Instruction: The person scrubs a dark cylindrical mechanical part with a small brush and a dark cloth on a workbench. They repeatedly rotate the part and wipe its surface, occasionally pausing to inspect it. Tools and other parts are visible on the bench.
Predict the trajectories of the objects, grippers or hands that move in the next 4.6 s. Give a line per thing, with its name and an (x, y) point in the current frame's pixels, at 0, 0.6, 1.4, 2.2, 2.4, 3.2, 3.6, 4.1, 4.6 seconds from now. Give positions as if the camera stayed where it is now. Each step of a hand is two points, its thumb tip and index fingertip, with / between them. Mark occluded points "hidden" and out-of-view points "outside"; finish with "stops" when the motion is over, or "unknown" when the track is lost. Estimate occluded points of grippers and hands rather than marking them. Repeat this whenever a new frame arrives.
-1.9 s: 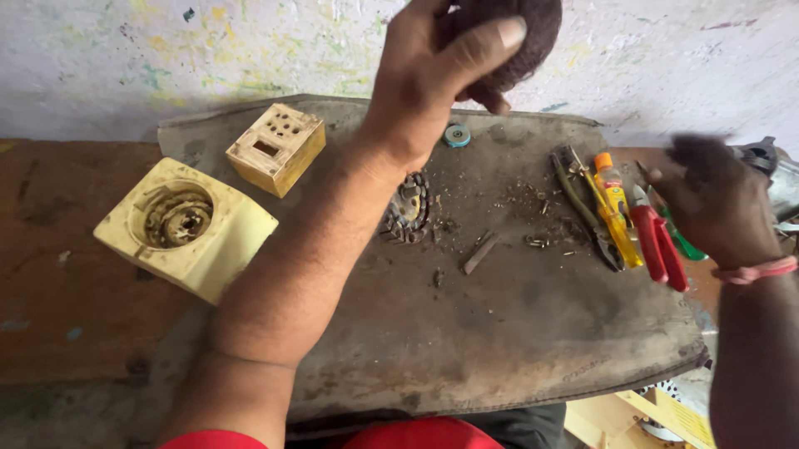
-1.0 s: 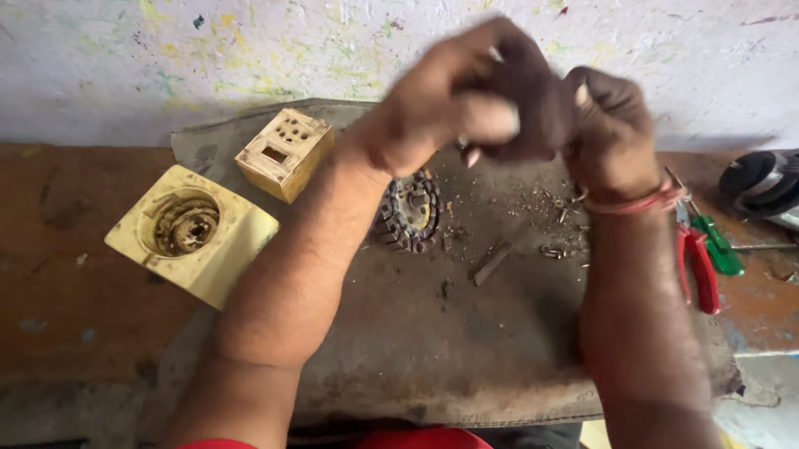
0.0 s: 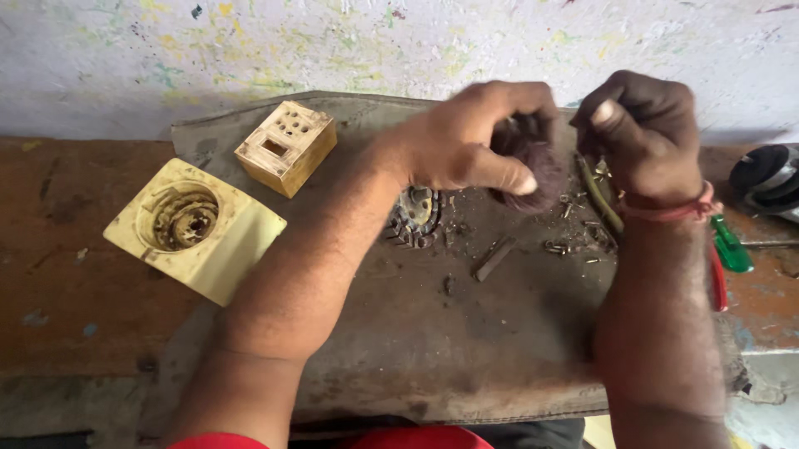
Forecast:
ball of dark copper wire: (527, 168) (561, 127) (549, 165) (498, 51) (544, 185) (483, 36) (543, 174) (540, 180) (551, 174)
left hand: (533, 162)/(545, 127) (527, 125)/(542, 100) (552, 159)/(549, 122) (528, 83)/(508, 35) (550, 177)/(555, 141) (478, 43)/(465, 5) (527, 158)/(539, 129) (539, 171)/(542, 143) (544, 158)/(548, 131)
right hand: (590, 109)/(576, 133) (586, 115)/(573, 139) (594, 119)/(586, 133) (540, 162)/(534, 164) (583, 122)/(578, 133) (534, 144)/(519, 133) (600, 116)/(584, 125) (583, 128)/(569, 131) (584, 127)/(575, 123)

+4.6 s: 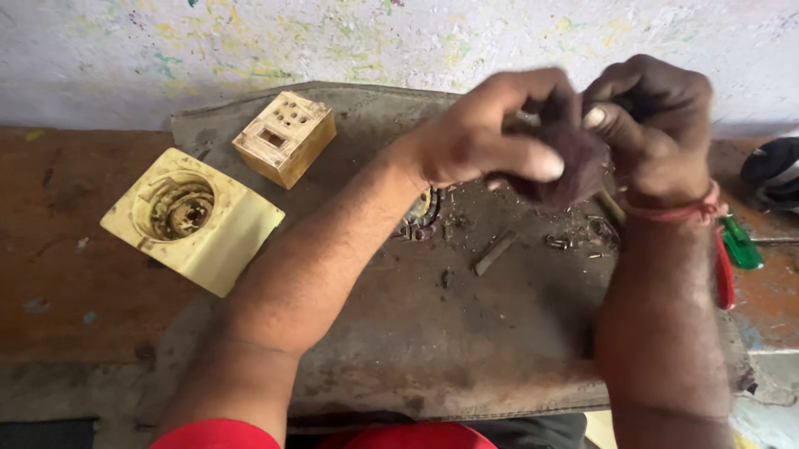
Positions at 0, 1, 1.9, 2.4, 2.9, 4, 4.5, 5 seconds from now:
ball of dark copper wire: (557, 162) (551, 24) (552, 32) (585, 124) (529, 119) (578, 117) (568, 55) (552, 80)
left hand: (549, 145)/(554, 117) (528, 40)/(533, 4) (540, 66)/(557, 4) (589, 146)/(593, 107) (538, 146)/(536, 92) (573, 174)/(600, 69) (597, 106)/(575, 9) (563, 129)/(576, 21)
right hand: (594, 112)/(584, 108) (540, 150)/(540, 131) (563, 177)/(562, 165) (573, 160)/(561, 87) (569, 131)/(576, 137) (595, 133)/(556, 119) (642, 148)/(565, 111) (556, 174)/(620, 46)

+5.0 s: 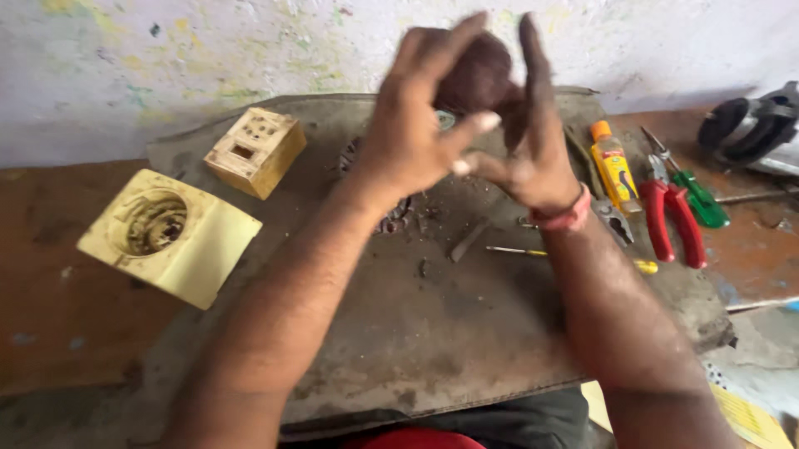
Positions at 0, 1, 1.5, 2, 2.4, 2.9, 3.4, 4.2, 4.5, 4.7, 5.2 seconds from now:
ball of dark copper wire: (472, 72) (488, 133) (488, 122) (446, 124) (465, 149) (475, 146) (520, 120) (480, 159) (463, 176) stops
round slotted motor stator with shaft: (375, 187) (375, 187) (375, 187) (375, 187) (375, 187) (375, 187) (379, 167) (408, 135) (405, 134) (393, 128) (394, 121)
left hand: (492, 117)/(479, 18) (483, 174)/(488, 106) (497, 185)/(475, 62) (486, 145)/(453, 114) (481, 174)/(483, 121) (369, 128)/(373, 120) (362, 86)/(371, 108) (381, 53)/(384, 93) (402, 71)/(385, 107) (373, 62)/(367, 103) (372, 62)/(370, 94)
right hand: (482, 156)/(525, 36) (525, 98)/(485, 79) (514, 88)/(480, 112) (529, 123)/(497, 85) (430, 204)/(434, 107) (459, 174)/(455, 136) (512, 147)/(515, 112) (425, 176)/(430, 122) (447, 158)/(446, 137) (458, 154)/(454, 147) (470, 150)/(462, 153)

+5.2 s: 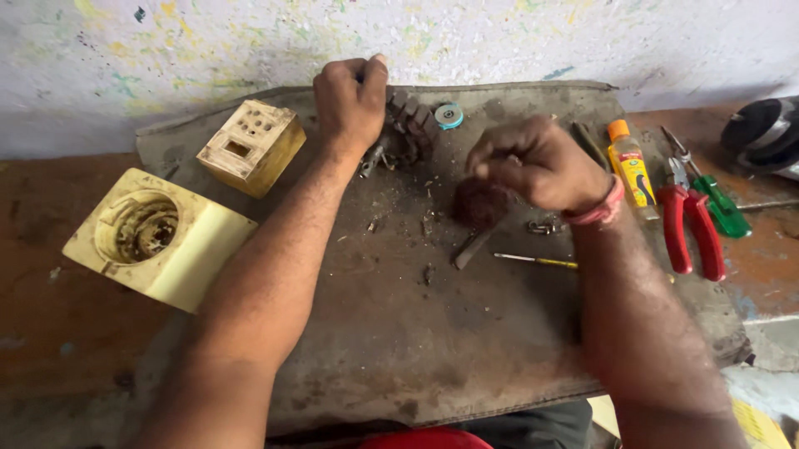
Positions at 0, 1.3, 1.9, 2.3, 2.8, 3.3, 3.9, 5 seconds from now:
left hand: (378, 56)/(374, 90) (387, 59)/(381, 96) (396, 65)/(390, 99) (397, 66)/(393, 98) (393, 68)/(390, 101) stops
right hand: (484, 157)/(475, 160) (532, 168)/(537, 139) (454, 141)/(451, 99) (458, 151)/(450, 147) (549, 90)/(534, 91) (559, 117)/(543, 136) (503, 146)/(511, 96) (423, 164)/(442, 92)

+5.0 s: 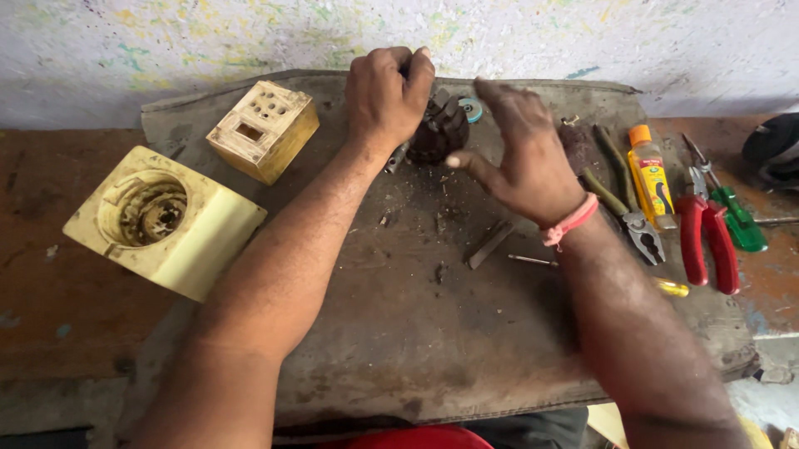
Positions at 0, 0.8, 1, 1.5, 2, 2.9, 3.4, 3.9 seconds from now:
right hand: (454, 159)/(481, 84) (508, 95)/(507, 104) (518, 117)/(512, 122) (626, 54)/(603, 77) (713, 67)/(745, 39) (592, 83)/(583, 80) (515, 135)/(522, 78) (464, 137)/(476, 145)

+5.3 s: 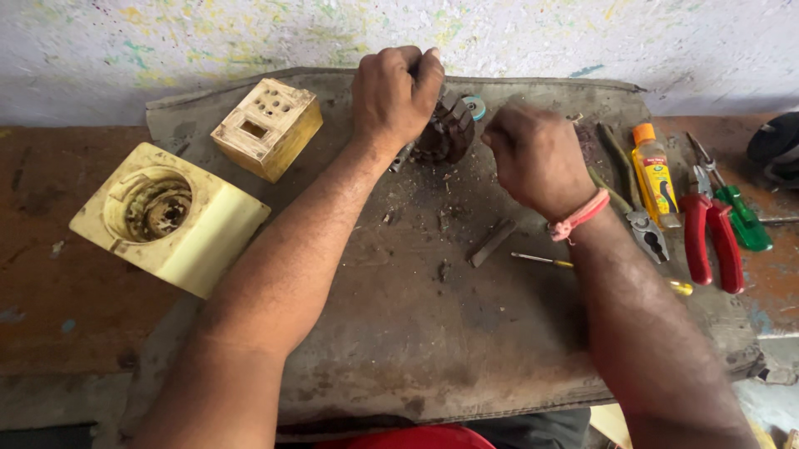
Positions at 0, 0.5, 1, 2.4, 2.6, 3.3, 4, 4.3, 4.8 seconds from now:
right hand: (490, 132)/(494, 131) (526, 125)/(526, 134) (574, 103)/(588, 74) (622, 89)/(651, 52) (482, 138)/(500, 84) (580, 83)/(574, 98) (466, 140)/(473, 103) (473, 123)/(475, 121) (491, 131)/(501, 134)

